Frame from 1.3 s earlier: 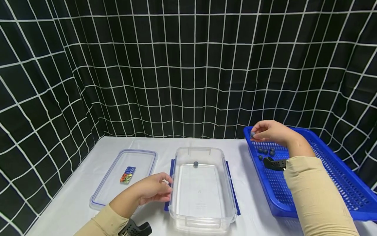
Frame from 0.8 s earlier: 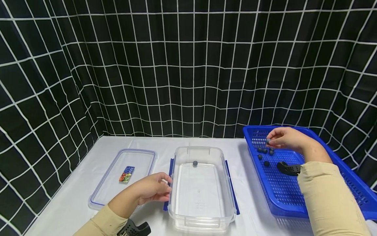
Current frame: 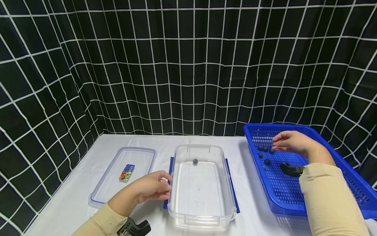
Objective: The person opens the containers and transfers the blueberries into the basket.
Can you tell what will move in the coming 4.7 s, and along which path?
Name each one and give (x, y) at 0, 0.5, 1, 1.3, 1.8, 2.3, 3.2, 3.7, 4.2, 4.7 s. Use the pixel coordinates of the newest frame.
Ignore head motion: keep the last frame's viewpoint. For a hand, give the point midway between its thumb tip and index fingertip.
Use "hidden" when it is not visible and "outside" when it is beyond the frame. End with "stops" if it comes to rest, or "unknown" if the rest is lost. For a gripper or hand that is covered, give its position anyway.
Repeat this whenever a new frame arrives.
blueberry: (276, 163) (280, 183) stops
blueberry: (195, 161) (195, 161) (195, 161) (195, 161) (195, 161) (195, 161) (181, 164) (180, 164) (179, 160) (188, 145)
right hand: (274, 140) (273, 131) (246, 125) (225, 130) (206, 146) (203, 154) (193, 159) (189, 161) (188, 157) (198, 143)

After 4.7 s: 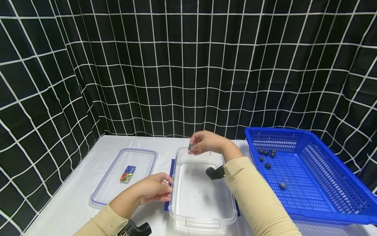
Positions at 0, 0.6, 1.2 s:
blueberry: (190, 147) (254, 134) (290, 151)
right hand: (200, 145) (256, 134) (288, 149)

